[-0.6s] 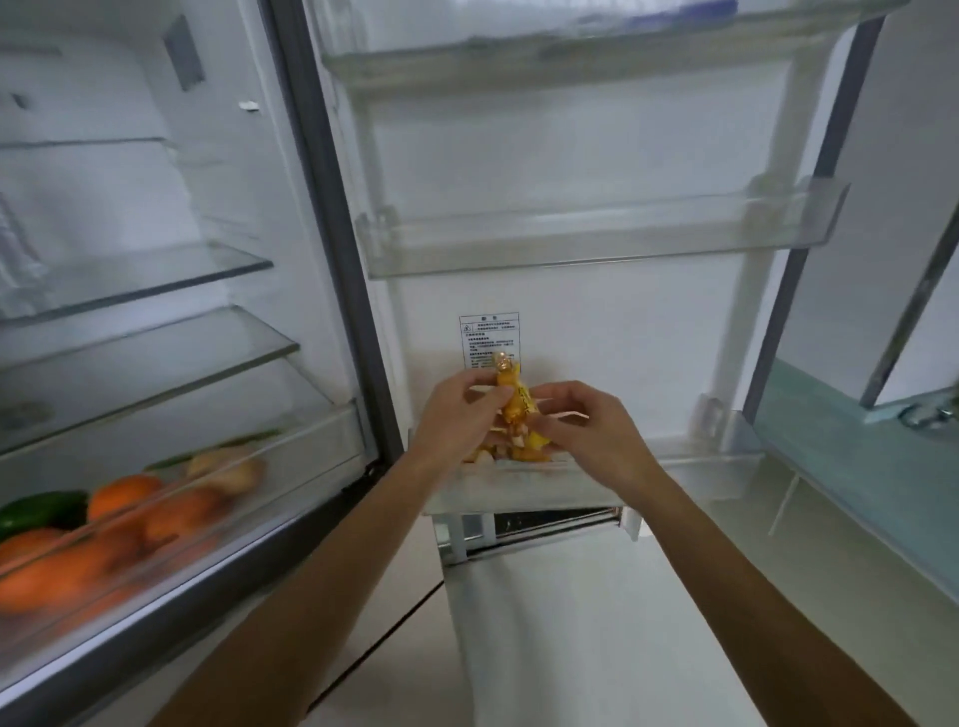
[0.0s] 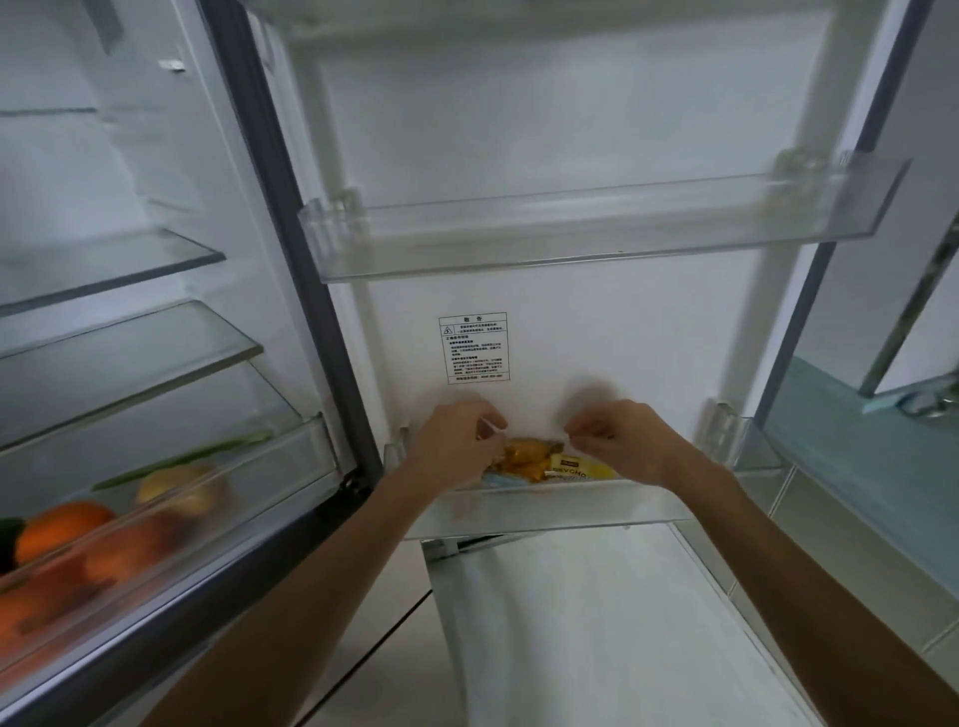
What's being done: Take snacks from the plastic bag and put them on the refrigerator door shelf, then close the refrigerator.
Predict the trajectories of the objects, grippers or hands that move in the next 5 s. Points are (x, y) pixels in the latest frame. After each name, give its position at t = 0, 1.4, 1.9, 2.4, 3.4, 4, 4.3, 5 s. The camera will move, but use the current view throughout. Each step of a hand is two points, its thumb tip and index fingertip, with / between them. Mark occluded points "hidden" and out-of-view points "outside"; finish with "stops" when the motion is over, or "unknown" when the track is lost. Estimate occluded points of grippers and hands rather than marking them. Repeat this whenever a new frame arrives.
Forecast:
clear plastic crisper drawer: (157, 517) (157, 517) (157, 517) (81, 519) outside hidden hidden hidden
refrigerator door: (577, 255) (577, 255) (577, 255) (577, 255) (577, 255) (598, 212) (585, 207) (241, 337)
left hand: (502, 432)/(504, 425) outside/(216, 706) outside outside (20, 584)/(37, 522) outside/(670, 340) unknown
right hand: (577, 439)/(569, 433) outside outside/(8, 667) (86, 606)/(66, 502) (60, 528)/(48, 470) unknown

